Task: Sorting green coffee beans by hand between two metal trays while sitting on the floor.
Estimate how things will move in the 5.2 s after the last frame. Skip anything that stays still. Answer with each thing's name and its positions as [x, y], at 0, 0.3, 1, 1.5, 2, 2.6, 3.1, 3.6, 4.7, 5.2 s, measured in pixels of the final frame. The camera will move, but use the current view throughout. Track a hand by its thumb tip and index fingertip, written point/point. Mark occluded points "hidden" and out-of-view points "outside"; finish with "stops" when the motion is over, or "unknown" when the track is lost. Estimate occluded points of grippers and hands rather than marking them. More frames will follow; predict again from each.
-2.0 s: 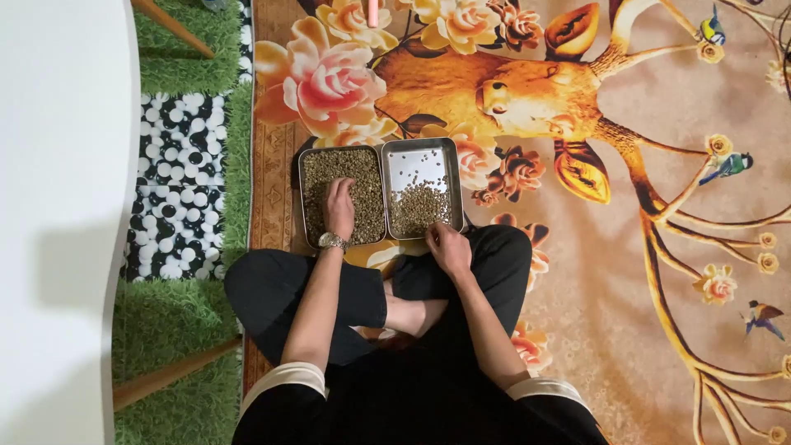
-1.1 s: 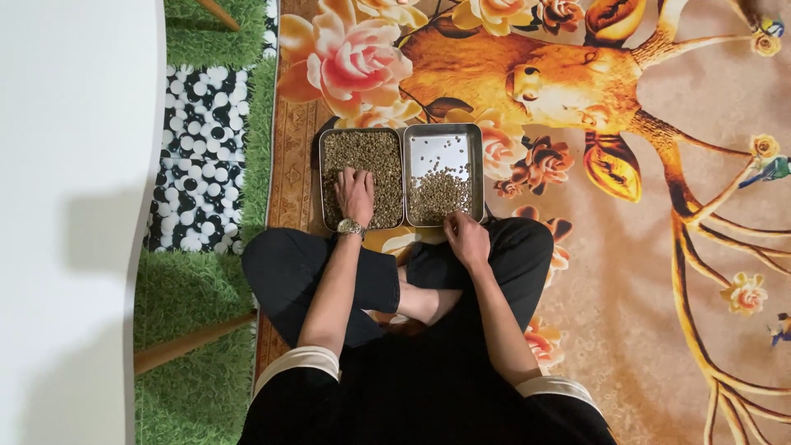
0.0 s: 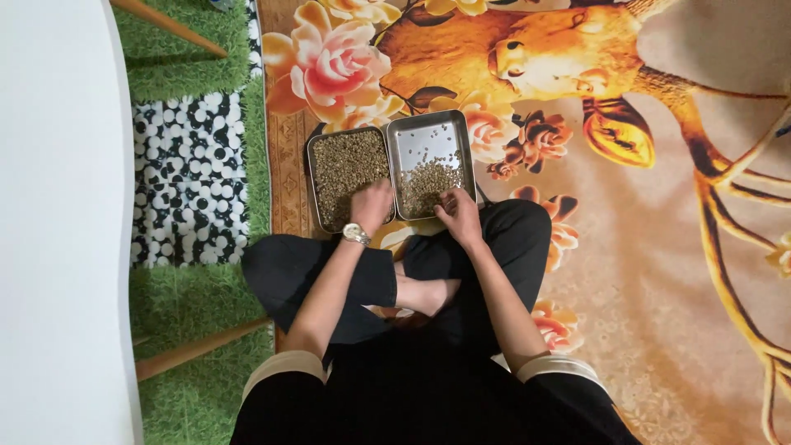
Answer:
left hand: [395, 189]/[387, 188] [360, 191]/[355, 173] [360, 183]/[358, 187] [427, 200]/[420, 203] [430, 209]/[424, 202] [357, 191]/[353, 182] [369, 188]/[360, 190] [428, 209]/[423, 204] [414, 180]/[407, 186] [354, 186]/[353, 173]

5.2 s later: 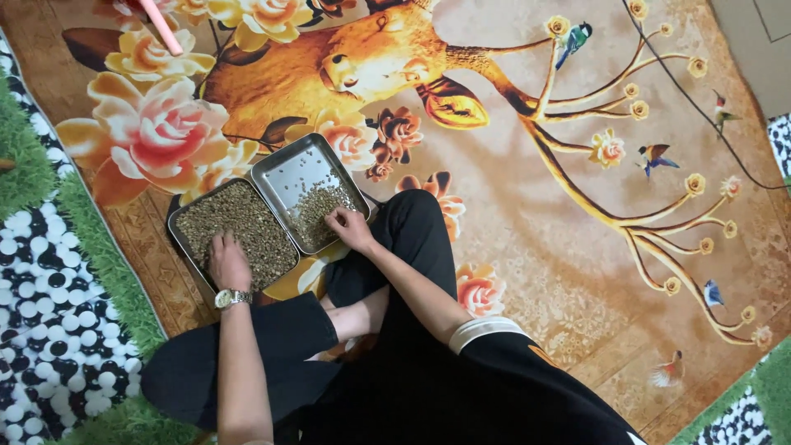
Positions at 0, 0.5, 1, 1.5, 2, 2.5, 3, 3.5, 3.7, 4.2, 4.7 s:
left hand: [238, 241]/[231, 229] [239, 236]/[235, 234] [258, 227]/[255, 225] [254, 229]/[253, 221] [261, 225]/[256, 222] [272, 221]/[268, 221] [267, 219]/[268, 223] [271, 216]/[271, 223] [269, 216]/[274, 226] [267, 221]/[262, 211] [273, 219]/[262, 214]
right hand: [327, 220]/[330, 223] [327, 220]/[332, 223] [300, 223]/[306, 222] [250, 219]/[262, 217] [269, 211]/[274, 209] [272, 223]/[269, 218] [268, 222]/[269, 222] [288, 213]/[288, 204] [269, 228]/[265, 219] [304, 190]/[308, 198] [271, 231]/[271, 216]

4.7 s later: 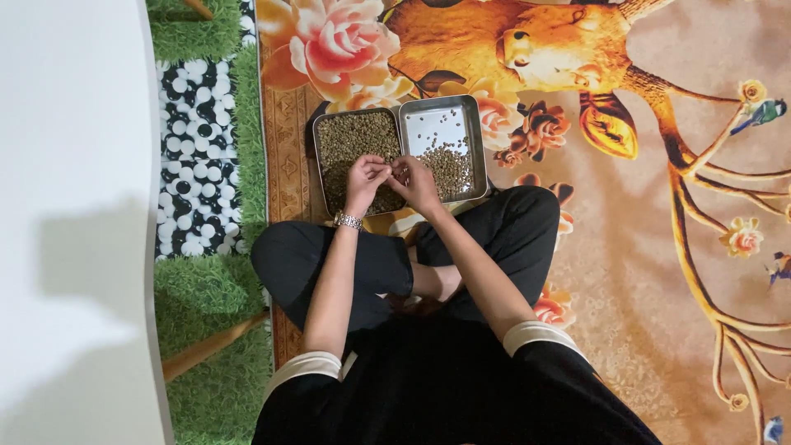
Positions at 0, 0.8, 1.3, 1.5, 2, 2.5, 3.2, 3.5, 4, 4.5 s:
left hand: [390, 169]/[382, 159] [386, 166]/[388, 163] [365, 171]/[362, 153] [368, 166]/[367, 167] [371, 161]/[370, 163] [368, 158]/[368, 156] [365, 150]/[371, 159] [376, 152]/[377, 163] [426, 150]/[430, 163] [439, 160]/[433, 162]
right hand: [386, 178]/[393, 165] [391, 172]/[393, 170] [445, 180]/[448, 185] [445, 183]/[447, 186] [443, 184]/[446, 187] [446, 182]/[447, 186] [448, 183]/[448, 186] [447, 185]/[448, 186] stops

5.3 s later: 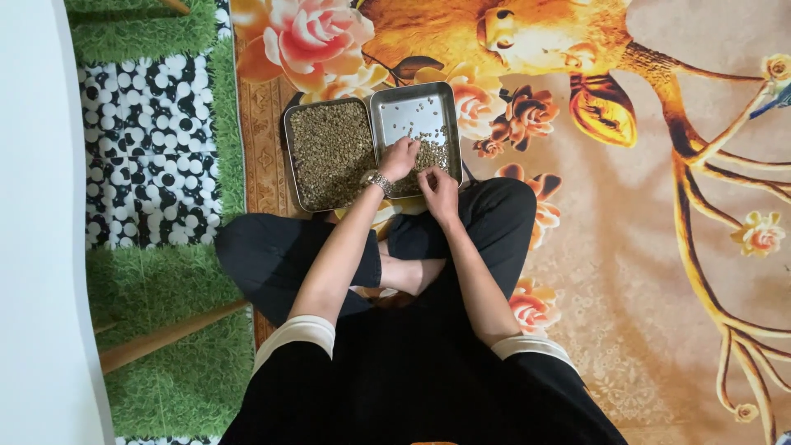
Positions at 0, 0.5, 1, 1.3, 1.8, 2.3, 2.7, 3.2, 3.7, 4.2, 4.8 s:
left hand: [421, 142]/[416, 151] [423, 158]/[418, 153] [419, 158]/[414, 152] [402, 151]/[400, 145] [319, 141]/[325, 143] [308, 158]/[328, 158] [315, 167]/[323, 158] [333, 175]/[330, 158] [340, 179]/[343, 158] [325, 172]/[323, 161] [339, 172]/[335, 168]
right hand: [419, 175]/[421, 179] [417, 175]/[419, 176] [415, 177]/[418, 178] [418, 174]/[420, 177] [408, 178]/[410, 180] [320, 185]/[318, 180] [321, 185]/[318, 181] [369, 183]/[370, 168] [330, 185]/[329, 178] [356, 179]/[360, 176] [412, 186]/[416, 182]

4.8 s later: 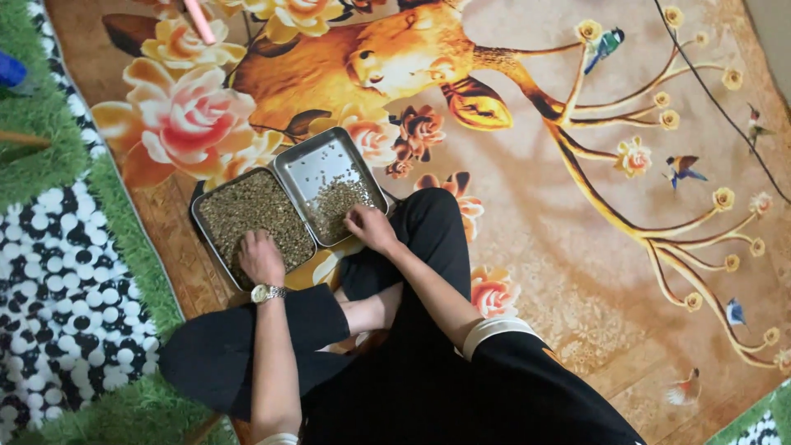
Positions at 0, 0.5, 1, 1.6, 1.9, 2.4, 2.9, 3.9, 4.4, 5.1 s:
left hand: [271, 238]/[267, 236] [270, 236]/[267, 236] [281, 232]/[276, 232] [298, 238]/[293, 236] [292, 228]/[290, 243] [281, 228]/[287, 235] [287, 230]/[291, 239] [260, 239]/[259, 240] stops
right hand: [347, 224]/[349, 220] [346, 223]/[349, 220] [319, 228]/[323, 226] [290, 234]/[294, 227] [323, 217]/[329, 206] [284, 240]/[285, 230] [286, 240]/[288, 230] [290, 240]/[288, 225] [272, 236]/[272, 238] [273, 242]/[276, 238]

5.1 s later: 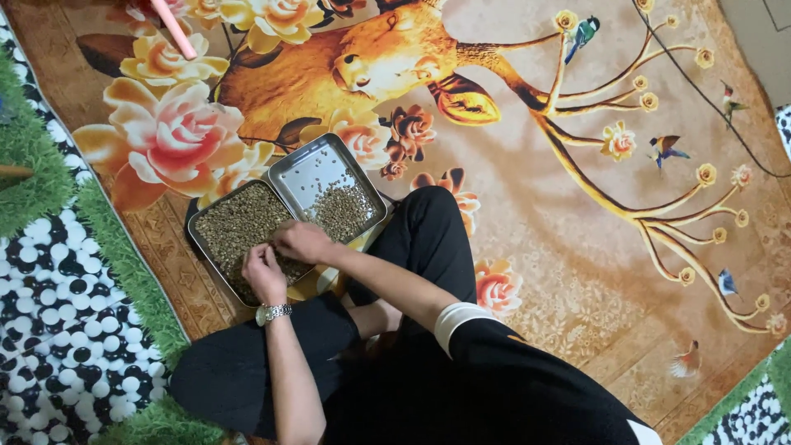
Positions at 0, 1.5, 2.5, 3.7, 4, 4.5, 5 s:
left hand: [272, 248]/[269, 246] [288, 246]/[276, 239] [272, 247]/[265, 249] [274, 246]/[272, 243] [275, 242]/[271, 242] [277, 238]/[273, 234] [274, 232]/[289, 241]
right hand: [278, 249]/[281, 244] [318, 220]/[321, 213] [340, 222]/[341, 215] [274, 239]/[277, 237] [324, 226]/[326, 209] [277, 244]/[279, 238] [309, 232]/[305, 212]

